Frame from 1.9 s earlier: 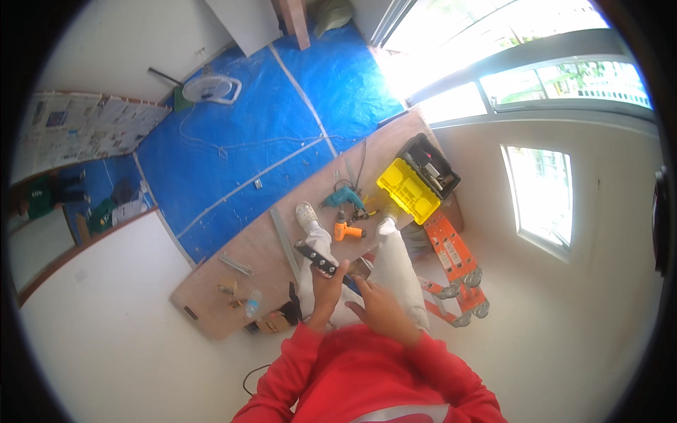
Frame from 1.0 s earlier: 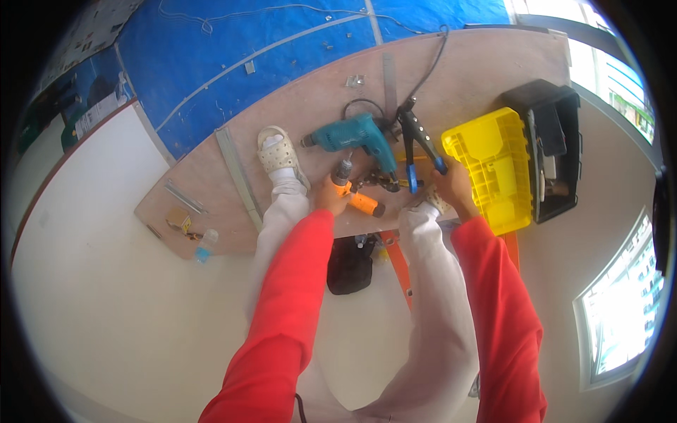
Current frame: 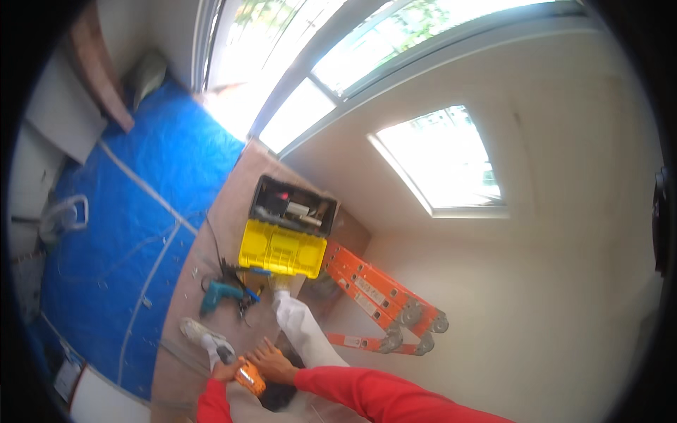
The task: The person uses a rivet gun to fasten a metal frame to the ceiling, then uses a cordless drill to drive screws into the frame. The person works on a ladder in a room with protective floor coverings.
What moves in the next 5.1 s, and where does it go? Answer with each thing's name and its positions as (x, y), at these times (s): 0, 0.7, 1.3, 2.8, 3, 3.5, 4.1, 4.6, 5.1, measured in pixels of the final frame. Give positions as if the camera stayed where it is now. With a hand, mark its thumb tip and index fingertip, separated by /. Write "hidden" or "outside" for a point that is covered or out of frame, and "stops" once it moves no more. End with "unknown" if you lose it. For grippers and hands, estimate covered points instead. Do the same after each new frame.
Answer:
orange cordless drill: (246, 375) (310, 415) (415, 400) outside outside hidden hidden hidden hidden
left hand: (243, 359)/(235, 361) outside (396, 389)/(386, 354) outside outside unknown
right hand: (261, 370)/(249, 354) outside/(310, 396) (520, 140)/(519, 138) unknown

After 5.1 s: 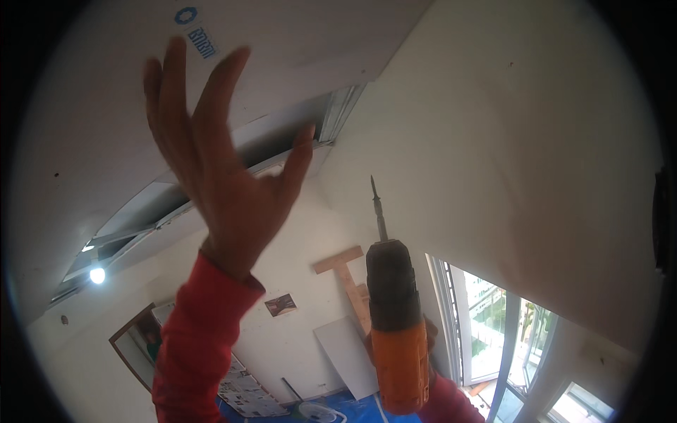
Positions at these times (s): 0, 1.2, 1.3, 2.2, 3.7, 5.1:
orange cordless drill: (397, 333) (370, 194) (366, 195) (355, 195) (386, 208) (362, 206)
small black screw: (373, 185) (335, 89) (333, 88) (315, 83) (346, 95) (321, 91)
left hand: (306, 127)/(259, 63) (284, 85)/(313, 4) (266, 68)/(319, 0) (267, 86)/(293, 2) (293, 82)/outside (249, 52)/outside
right hand: (364, 337)/(379, 301) (340, 202)/(339, 190) (335, 201)/(334, 189) (325, 205)/(324, 187) (347, 217)/(350, 201) (327, 218)/(327, 194)

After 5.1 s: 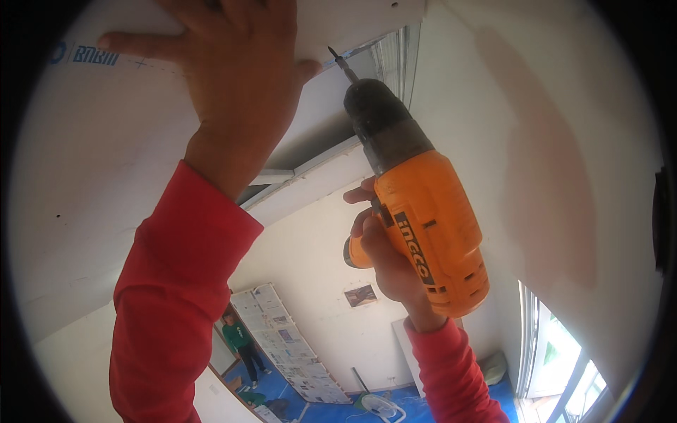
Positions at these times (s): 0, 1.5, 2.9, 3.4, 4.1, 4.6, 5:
orange cordless drill: (419, 207) (488, 238) (442, 237) (435, 229) (439, 217) (442, 212) (448, 217)
small black screw: (333, 53) (367, 39) (329, 43) (335, 47) (337, 48) (336, 42) (344, 44)
right hand: (371, 225)/(366, 192) (415, 247)/(422, 212) (375, 242)/(375, 210) (378, 243)/(374, 211) (381, 236)/(379, 207) (380, 229)/(378, 212) (395, 238)/(398, 222)

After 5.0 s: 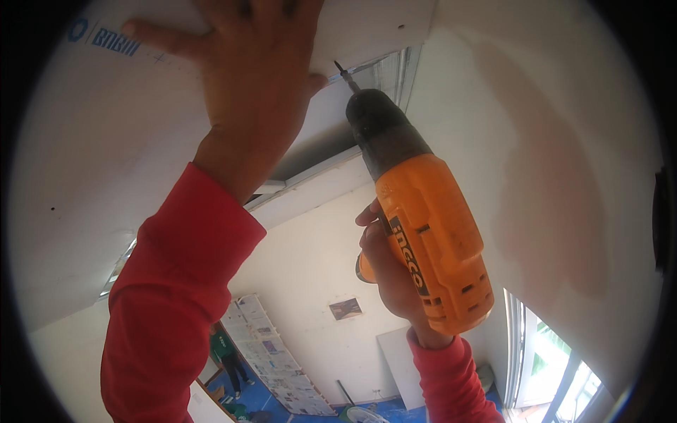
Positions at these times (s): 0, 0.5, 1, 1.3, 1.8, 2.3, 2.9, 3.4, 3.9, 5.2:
orange cordless drill: (423, 218) (414, 208) (418, 208) (419, 201) (434, 197) (444, 191) (442, 190) (452, 187) (444, 192) (454, 160)
small black screw: (338, 67) (329, 62) (333, 62) (330, 61) (350, 62) (360, 69) (361, 67) (370, 68) (365, 55) (348, 35)
right hand: (376, 236)/(378, 222) (371, 231)/(374, 216) (366, 226)/(370, 210) (364, 218)/(368, 191) (382, 207)/(387, 176) (396, 199)/(407, 170) (391, 206)/(396, 182) (398, 197)/(408, 168) (386, 196)/(394, 182) (388, 180)/(393, 175)

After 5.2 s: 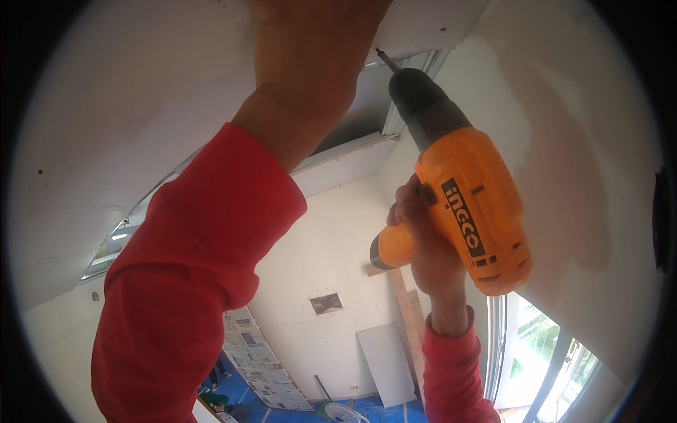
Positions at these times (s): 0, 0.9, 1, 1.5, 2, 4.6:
orange cordless drill: (462, 188) (480, 180) (485, 174) (484, 179) (477, 179) (508, 71)
small black screw: (379, 52) (381, 25) (380, 17) (384, 27) (384, 28) hidden
left hand: (360, 60)/outside (348, 26)/outside (354, 22)/outside (354, 19)/outside unknown
right hand: (399, 199)/(405, 195) (405, 189)/(411, 181) (408, 187)/(413, 182) (413, 183)/(413, 194) (409, 185)/(414, 189) (443, 111)/(448, 84)

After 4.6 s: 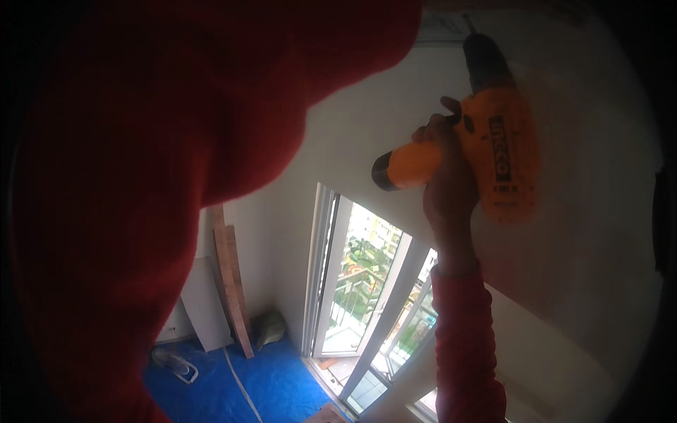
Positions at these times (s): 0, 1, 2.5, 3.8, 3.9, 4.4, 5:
orange cordless drill: (495, 135) (541, 166) (533, 156) (520, 156) (521, 154) (520, 155) (498, 151)
small black screw: (504, 82) (504, 82) (504, 82) (483, 24) (483, 24) (481, 21) (478, 27)
left hand: outside/(573, 14) outside outside unknown
right hand: (436, 119)/(443, 102) (485, 146)/(502, 128) (480, 144)/(498, 126) (467, 142)/(490, 124) (470, 143)/(493, 122) (468, 144)/(488, 128) (447, 131)/(467, 121)

